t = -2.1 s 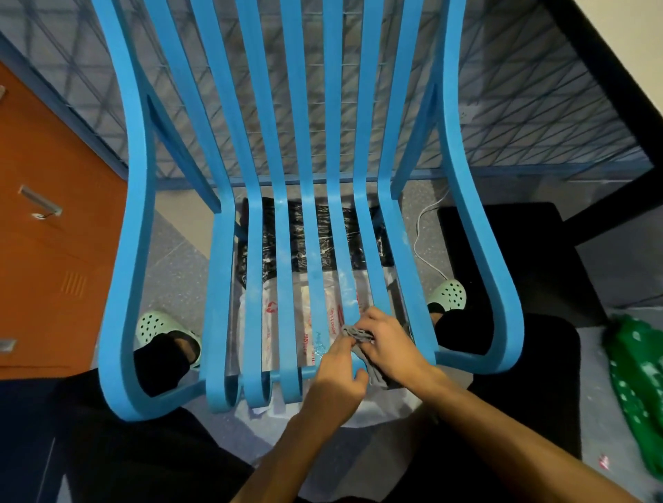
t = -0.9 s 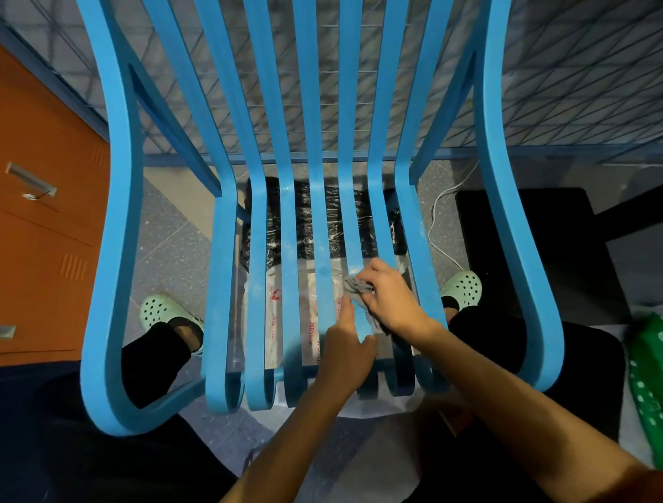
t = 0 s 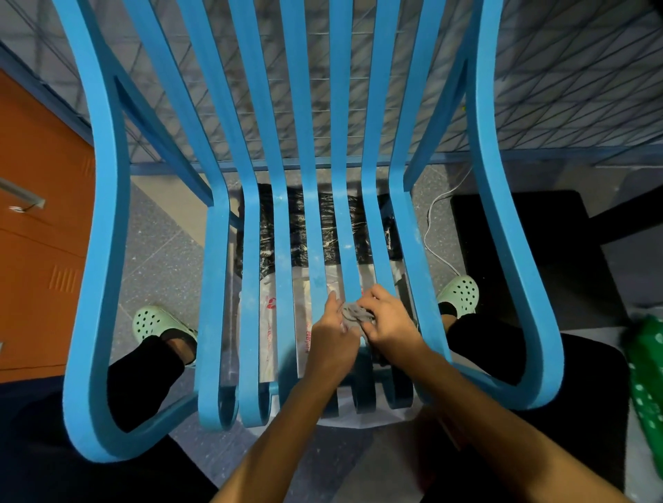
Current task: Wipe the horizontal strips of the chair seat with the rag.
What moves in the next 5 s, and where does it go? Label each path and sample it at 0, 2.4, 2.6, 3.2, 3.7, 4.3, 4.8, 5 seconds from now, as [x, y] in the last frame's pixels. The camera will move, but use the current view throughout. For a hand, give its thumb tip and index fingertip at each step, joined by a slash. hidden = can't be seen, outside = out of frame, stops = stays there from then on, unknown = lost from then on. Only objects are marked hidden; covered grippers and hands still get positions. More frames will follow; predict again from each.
gray rag: [355, 314] [336, 184] [337, 207] [334, 227] [349, 337] [353, 341] [356, 363] [353, 383]
left hand: [352, 319]/[334, 286] [334, 232]/[336, 229] [336, 229]/[332, 227] [335, 260]/[339, 247] [326, 320]/[337, 306] [325, 344]/[337, 331] [323, 363]/[337, 352] [322, 363]/[335, 353]
right hand: [355, 314]/[355, 319] [345, 192]/[338, 182] [350, 211]/[350, 214] [347, 234]/[335, 222] [362, 348]/[340, 335] [362, 353]/[350, 338] [368, 371]/[355, 358] [364, 387]/[354, 385]

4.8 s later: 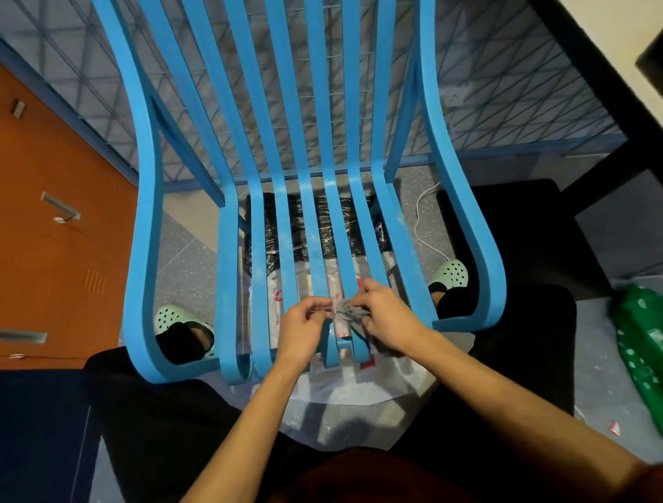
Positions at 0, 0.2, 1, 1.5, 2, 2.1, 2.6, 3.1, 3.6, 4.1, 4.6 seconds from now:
gray rag: [350, 312] [349, 330] [364, 323] [348, 313] [348, 290] [351, 288] [354, 276] [331, 274] [329, 267] [369, 285] [346, 267]
left hand: [321, 310]/[332, 301] [320, 310]/[331, 302] [352, 311]/[343, 299] [333, 304]/[327, 292] [329, 296]/[325, 293] [327, 291]/[323, 288] [339, 284]/[331, 282] [335, 267]/[328, 265] [314, 262]/[310, 260] [318, 249]/[329, 212] [310, 235]/[302, 245]
right hand: [360, 318]/[349, 309] [358, 332]/[350, 331] [363, 305]/[359, 302] [367, 307]/[363, 299] [360, 260]/[356, 255] [360, 256]/[356, 246] [360, 234]/[355, 227] [358, 269]/[352, 262] [354, 267]/[348, 270] [346, 246]/[346, 247] [364, 288]/[368, 288]

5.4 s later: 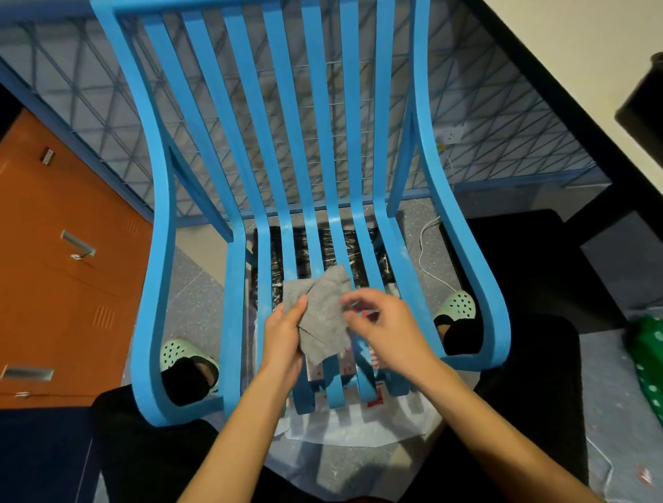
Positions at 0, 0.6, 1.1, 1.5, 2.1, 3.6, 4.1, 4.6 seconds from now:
gray rag: [322, 314] [338, 323] [356, 300] [351, 291] [331, 216] [330, 30] [337, 128] [338, 206]
left hand: [306, 299]/[312, 295] [313, 288]/[325, 293] [337, 298]/[340, 292] [348, 292]/[342, 283] [317, 216]/[321, 209] [309, 23]/[322, 11] [326, 124]/[334, 120] [326, 206]/[337, 201]
right hand: [344, 314]/[339, 295] [340, 305]/[338, 299] [358, 317]/[347, 295] [344, 309]/[356, 279] [340, 230]/[332, 208] [355, 69]/[351, 48] [357, 88]/[348, 65] [355, 94]/[349, 71]

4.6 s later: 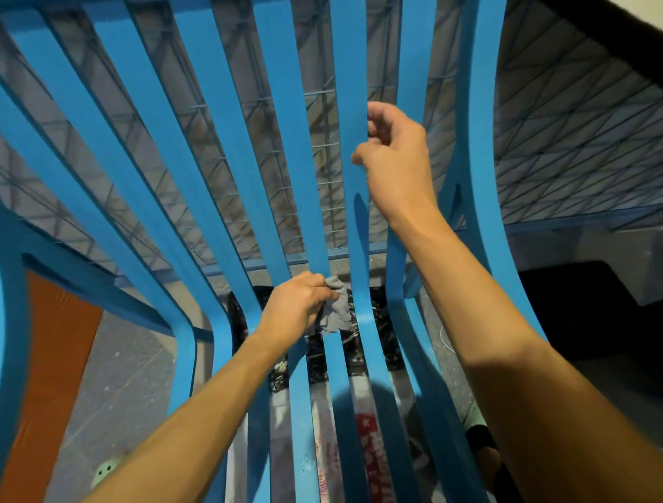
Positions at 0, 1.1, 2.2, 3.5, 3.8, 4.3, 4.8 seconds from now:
gray rag: [334, 307] [322, 314] [343, 482] outside outside outside outside
left hand: [315, 307]/[333, 299] [323, 341]/[328, 306] outside/[365, 488] outside outside outside [302, 502]/[314, 494]
right hand: [359, 157]/[348, 117] [332, 333]/[325, 318] [360, 499]/[346, 478] outside outside outside [334, 479]/[357, 438]

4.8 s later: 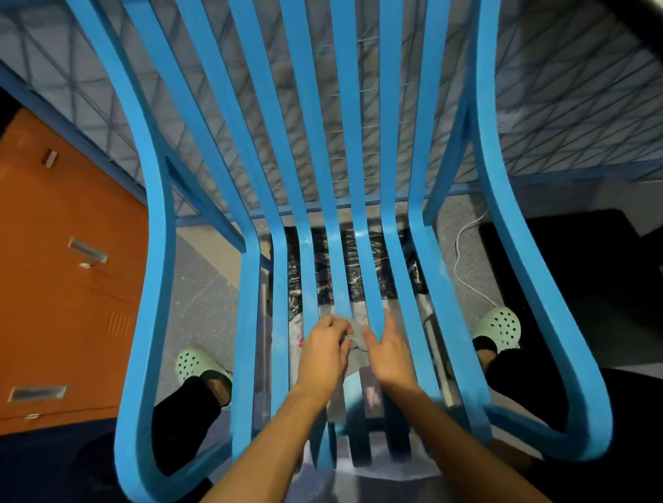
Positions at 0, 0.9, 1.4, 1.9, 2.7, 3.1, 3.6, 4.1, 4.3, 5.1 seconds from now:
gray rag: [355, 347] [354, 319] [348, 261] [357, 351] [352, 261] [350, 309] [348, 245] [356, 331] [367, 389] [347, 314]
left hand: [344, 337]/[352, 332] [341, 314]/[348, 308] [332, 255]/[336, 253] [345, 341]/[352, 345] [336, 255]/[337, 250] [341, 303]/[342, 296] [328, 242]/[335, 240] [339, 327]/[346, 332] [346, 383]/[355, 370] [335, 309]/[339, 302]
right hand: [366, 323]/[382, 306] [371, 284]/[374, 288] [362, 288]/[367, 282] [361, 280]/[369, 278] [364, 318]/[372, 297] [368, 280]/[374, 290] [351, 287]/[369, 287] [367, 278]/[376, 291] [367, 279]/[376, 291] [370, 285]/[372, 291]

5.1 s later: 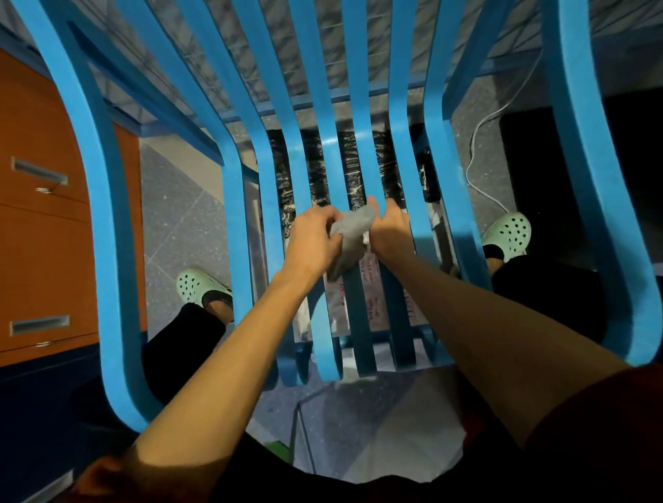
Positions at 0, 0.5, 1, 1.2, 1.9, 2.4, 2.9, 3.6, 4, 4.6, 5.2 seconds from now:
gray rag: [350, 236] [371, 340] [350, 226] [347, 199] [373, 357] [357, 242] [378, 350] [379, 351] [372, 342] [350, 186] [356, 210]
left hand: [336, 232]/[340, 224] [350, 329]/[366, 320] [335, 216]/[340, 211] [328, 188]/[334, 181] [359, 343]/[372, 336] [343, 235]/[350, 232] [364, 337]/[374, 325] [363, 338]/[373, 328] [364, 327]/[370, 319] [331, 179]/[338, 172] [337, 201]/[345, 197]
right hand: [375, 201]/[378, 208] [374, 195]/[379, 210] [371, 197]/[375, 210] [372, 198]/[374, 213] [373, 197]/[386, 204] [372, 198]/[377, 216] [372, 195]/[384, 204] [373, 196]/[382, 206] [373, 197]/[385, 203] [358, 215]/[365, 217] [374, 211]/[373, 215]

